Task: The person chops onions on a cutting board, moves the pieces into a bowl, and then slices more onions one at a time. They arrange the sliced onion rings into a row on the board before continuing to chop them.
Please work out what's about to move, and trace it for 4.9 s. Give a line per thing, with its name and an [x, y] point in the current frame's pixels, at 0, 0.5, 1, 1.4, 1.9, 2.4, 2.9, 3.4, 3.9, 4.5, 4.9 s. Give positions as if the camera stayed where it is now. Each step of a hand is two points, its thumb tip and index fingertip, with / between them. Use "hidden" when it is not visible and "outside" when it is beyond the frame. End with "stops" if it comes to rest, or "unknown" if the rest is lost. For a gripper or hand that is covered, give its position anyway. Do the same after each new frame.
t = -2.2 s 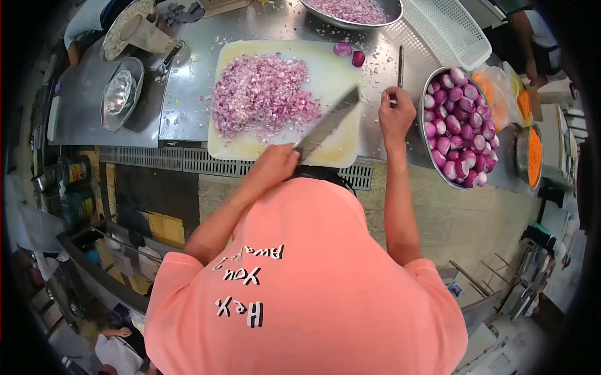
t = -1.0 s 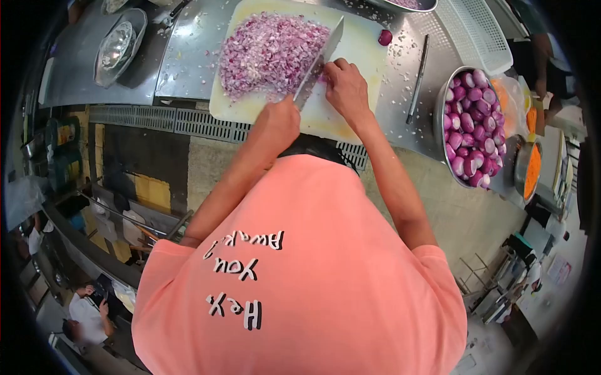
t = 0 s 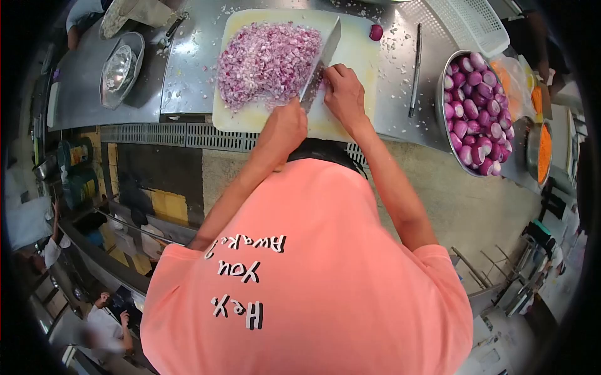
steel cleaver with wooden handle: [320, 64] [325, 64] [330, 63] [323, 64] [330, 63] [335, 63] [331, 63] [338, 62] [344, 58] [323, 74] [310, 55]
dark purple onion half: [376, 32] [376, 32] [376, 32] [376, 32] [376, 32] [376, 32] [376, 32] [376, 32] [376, 32] [376, 32] [334, 75]
left hand: [301, 104]/[296, 107] [304, 103]/[297, 108] [301, 107]/[297, 108] [294, 103]/[290, 101] [303, 103]/[298, 105] [306, 105]/[301, 106] [305, 106]/[298, 106] [312, 101]/[305, 105] [315, 96]/[312, 99] [292, 112]/[285, 116] [288, 101]/[284, 101]
right hand: [330, 79]/[326, 72] [333, 81]/[330, 74] [336, 85]/[332, 79] [333, 85]/[328, 78] [331, 82]/[328, 76] [333, 83]/[330, 79] [332, 85]/[329, 81] [337, 88]/[335, 84] [362, 86]/[359, 82] [383, 31]/[376, 19] [338, 79]/[345, 71]

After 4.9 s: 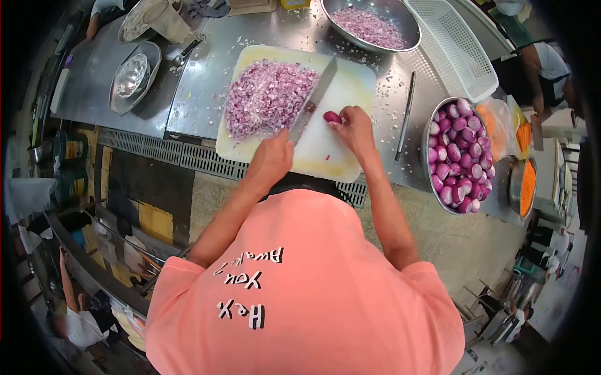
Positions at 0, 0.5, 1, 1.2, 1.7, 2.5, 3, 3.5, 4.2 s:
steel cleaver with wooden handle: [314, 99] [324, 115] [322, 120] [323, 122] [326, 125] [327, 122] [332, 123] [341, 117] [343, 104]
dark purple onion half: [332, 118] [329, 115] [331, 118] [332, 119] [335, 123] [336, 124] [335, 127] [341, 125] [334, 153]
left hand: [290, 140]/[286, 139] [296, 147]/[290, 148] [290, 153]/[284, 152] [291, 153]/[286, 150] [284, 159]/[281, 157] [283, 153]/[280, 153] [293, 154]/[289, 156] [309, 145]/[305, 146] [313, 134]/[307, 134]
right hand: [335, 123]/[342, 115] [337, 120]/[333, 113] [336, 122]/[334, 118] [338, 121]/[335, 117] [339, 126]/[338, 121] [342, 128]/[341, 121] [342, 126]/[339, 119] [345, 125]/[343, 121] [332, 152]/[332, 145]

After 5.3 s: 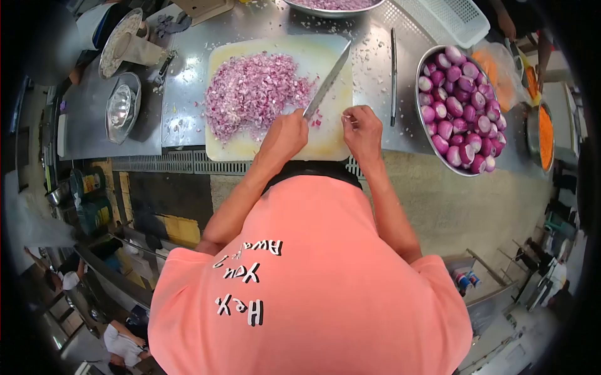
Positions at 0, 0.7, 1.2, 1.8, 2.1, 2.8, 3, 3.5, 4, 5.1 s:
steel cleaver with wooden handle: [327, 82] [271, 96] [223, 70] [210, 92] [214, 93] [209, 147] [228, 115] [227, 98] outside [255, 89]
pile of chopped red onion: [254, 94] [240, 90] [254, 92] [266, 104] [265, 105] [266, 103] [257, 105] [252, 94] [282, 94] [275, 103]
steel bowl of chopped onion: [333, 3] [333, 3] [333, 3] [333, 3] [333, 3] outside outside stops
left hand: [304, 122]/[298, 126] [245, 132]/[242, 131] [206, 95]/[206, 97] [206, 131]/[204, 133] [212, 134]/[211, 139] [225, 173]/[229, 180] [252, 144]/[253, 149] [247, 134]/[245, 136] [285, 7]/[286, 13] [213, 119]/[213, 117]
right hand: [349, 118]/[348, 114] [366, 100]/[365, 94] [344, 96]/[342, 89] [274, 57]/[274, 51] [280, 53]/[279, 47] [300, 35]/[302, 20] [265, 81]/[262, 64] [251, 66]/[245, 61] outside [317, 59]/[320, 49]

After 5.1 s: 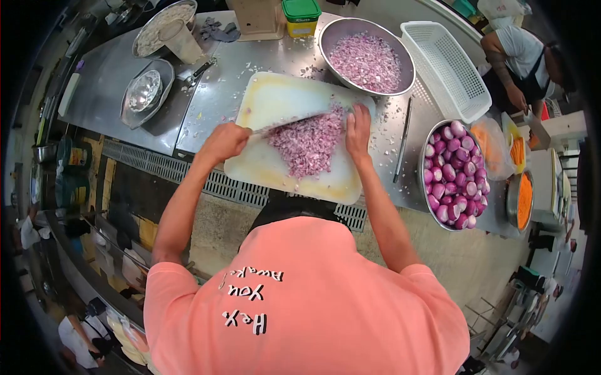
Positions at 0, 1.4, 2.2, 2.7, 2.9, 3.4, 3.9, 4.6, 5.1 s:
steel cleaver with wooden handle: [291, 123] [294, 131] [311, 55] [313, 106] [320, 123] [341, 134] [295, 123] [309, 130] [335, 84]
pile of chopped red onion: [308, 141] [307, 130] [330, 128] [322, 128] [329, 140] [323, 150] [299, 143] [308, 140] [351, 65]
left hand: [245, 138]/[245, 136] [300, 170]/[298, 175] [305, 96]/[303, 101] [271, 123]/[273, 119] [271, 128]/[274, 124] [295, 125]/[298, 122] [269, 151]/[265, 152] [291, 167]/[288, 173] [312, 131]/[318, 129]
right hand: [350, 112]/[353, 104] [330, 125]/[322, 115] [394, 94]/[386, 90] [304, 175]/[332, 147] [312, 172]/[347, 152] [340, 169]/[368, 163] [304, 143]/[313, 130] [298, 144]/[322, 130] [331, 63]/[371, 47]

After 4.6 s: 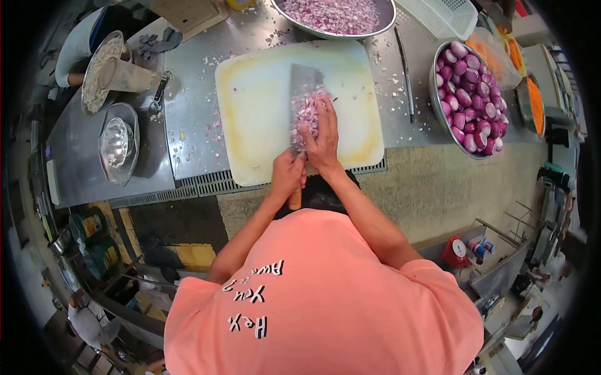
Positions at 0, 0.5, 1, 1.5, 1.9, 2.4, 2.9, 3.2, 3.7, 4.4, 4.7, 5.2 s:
steel cleaver with wooden handle: [304, 103] [319, 47] [246, 86] [308, 97] [324, 75] [244, 98] [223, 139] [262, 136] [312, 81] [256, 128] [259, 121] [258, 115]
pile of chopped red onion: [308, 114] [321, 20] [335, 5] stops
steel bowl of chopped onion: [333, 11] [333, 11] outside stops
left hand: [302, 150]/[301, 157] [315, 113]/[321, 107] [239, 148]/[241, 149] [268, 133]/[271, 126] [278, 99]/[282, 93] [225, 144]/[226, 139] [229, 181]/[231, 186] [272, 176]/[275, 182] [310, 142]/[316, 160] [255, 165]/[256, 170] [261, 157]/[262, 161] [262, 152]/[262, 155]
right hand: [300, 124]/[319, 98] [305, 25]/outside [386, 0]/[385, 2] [321, 145]/[323, 121] [318, 140]/[325, 124] [354, 107]/[369, 91] [352, 136]/[361, 111] [317, 136]/[331, 108] [307, 60]/[327, 23] [479, 60]/[490, 60] [470, 72]/[484, 64] [489, 107]/[502, 103]

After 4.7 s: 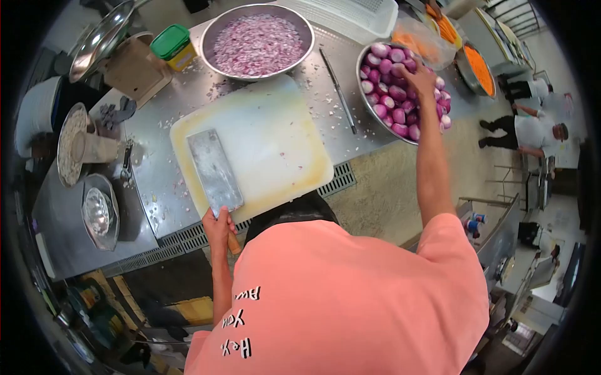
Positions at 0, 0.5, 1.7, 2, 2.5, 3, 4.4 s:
steel cleaver with wooden handle: [215, 172] [213, 166] [217, 162] [203, 170] [200, 173] [225, 169] [214, 164]
peeled pale red onion: hidden [437, 92] [377, 51] [375, 50] [230, 157] [230, 156] [234, 183]
left hand: [225, 203]/[227, 206] [225, 198]/[225, 201] [232, 193]/[231, 196] [213, 209]/[215, 211] [210, 211]/[205, 211] [223, 224]/[218, 219] [228, 213]/[215, 201]
right hand: [398, 66]/[410, 53] [424, 91]/[437, 82] [373, 48]/[380, 37] [364, 53]/[364, 41] [246, 156]/[230, 147] [237, 150]/[232, 148] [239, 168]/[235, 167]

